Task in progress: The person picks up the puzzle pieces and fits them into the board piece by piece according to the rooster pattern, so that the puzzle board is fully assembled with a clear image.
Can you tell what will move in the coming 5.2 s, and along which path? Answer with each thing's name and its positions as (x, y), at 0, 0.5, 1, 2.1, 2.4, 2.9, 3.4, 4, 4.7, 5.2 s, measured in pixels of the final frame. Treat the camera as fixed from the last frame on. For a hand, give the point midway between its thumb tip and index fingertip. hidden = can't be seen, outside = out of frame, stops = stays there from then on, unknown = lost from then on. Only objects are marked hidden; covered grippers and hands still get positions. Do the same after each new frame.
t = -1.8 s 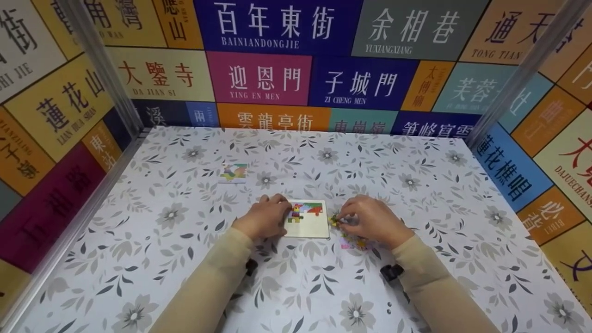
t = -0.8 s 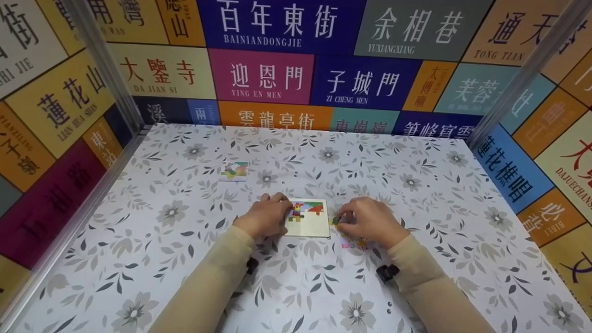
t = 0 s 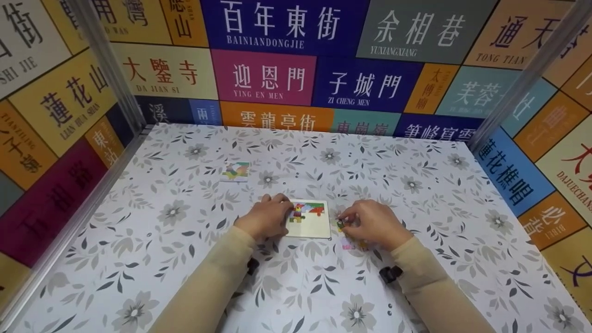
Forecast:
green and yellow puzzle piece: (341, 223) (335, 225) (324, 220) (308, 219) stops
right hand: (346, 220) (342, 218) (332, 216) (318, 216) (315, 214) (315, 214) (314, 215) (335, 215) (367, 217) (382, 220)

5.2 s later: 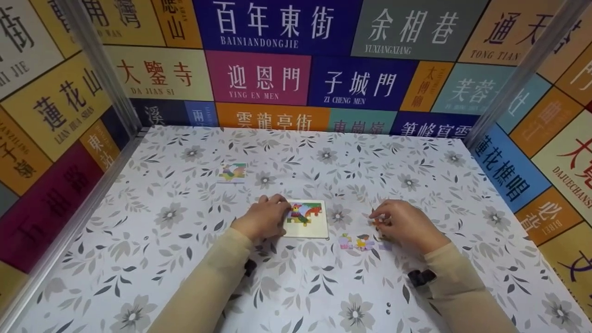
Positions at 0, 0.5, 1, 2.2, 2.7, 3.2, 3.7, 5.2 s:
orange and red puzzle piece: (379, 221) (379, 223) (379, 223) (367, 220) (354, 218) (341, 217) (329, 215) (315, 215)
right hand: (379, 218) (387, 220) (387, 222) (374, 220) (362, 218) (350, 218) (335, 215) (320, 217)

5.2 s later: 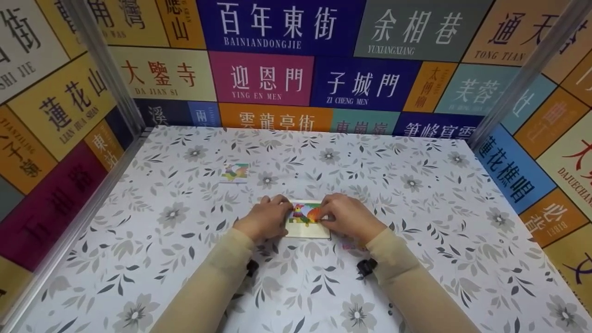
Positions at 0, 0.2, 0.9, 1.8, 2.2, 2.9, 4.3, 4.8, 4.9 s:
right hand: (322, 217) (323, 218) (334, 218) (351, 230) (355, 237) (357, 241) (353, 241) stops

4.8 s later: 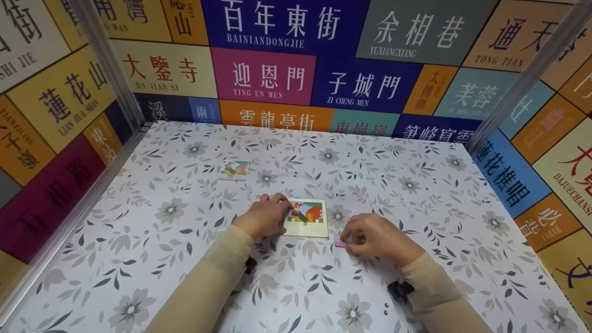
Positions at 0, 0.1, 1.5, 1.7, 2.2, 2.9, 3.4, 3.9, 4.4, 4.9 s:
pink and lilac puzzle piece: (341, 241) (341, 241) (328, 231) (326, 230) (318, 226) (307, 226) (300, 226) (294, 226) stops
right hand: (350, 239) (350, 239) (339, 231) (336, 229) (327, 225) (315, 224) (308, 224) (303, 224) stops

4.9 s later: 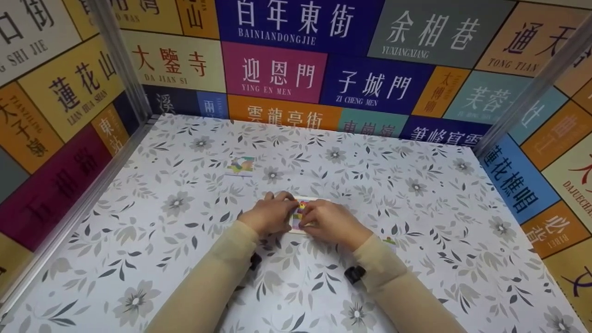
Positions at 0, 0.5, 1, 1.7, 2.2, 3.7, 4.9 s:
yellow and purple puzzle piece: hidden hidden hidden (367, 246) (367, 246) (367, 245) (358, 233)
right hand: (308, 224) (313, 225) (334, 225) (352, 226) (357, 227) (375, 237) (366, 235)

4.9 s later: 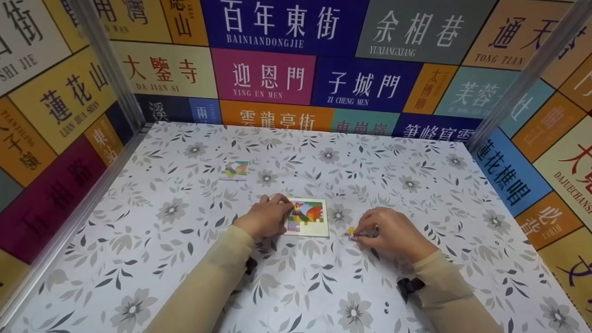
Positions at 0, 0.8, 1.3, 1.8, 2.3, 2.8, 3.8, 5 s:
yellow and purple puzzle piece: (352, 232) (340, 231) (327, 226) (314, 227) (304, 226) stops
right hand: (360, 234) (348, 232) (336, 227) (322, 225) (314, 227) (312, 225) (323, 226) (362, 225)

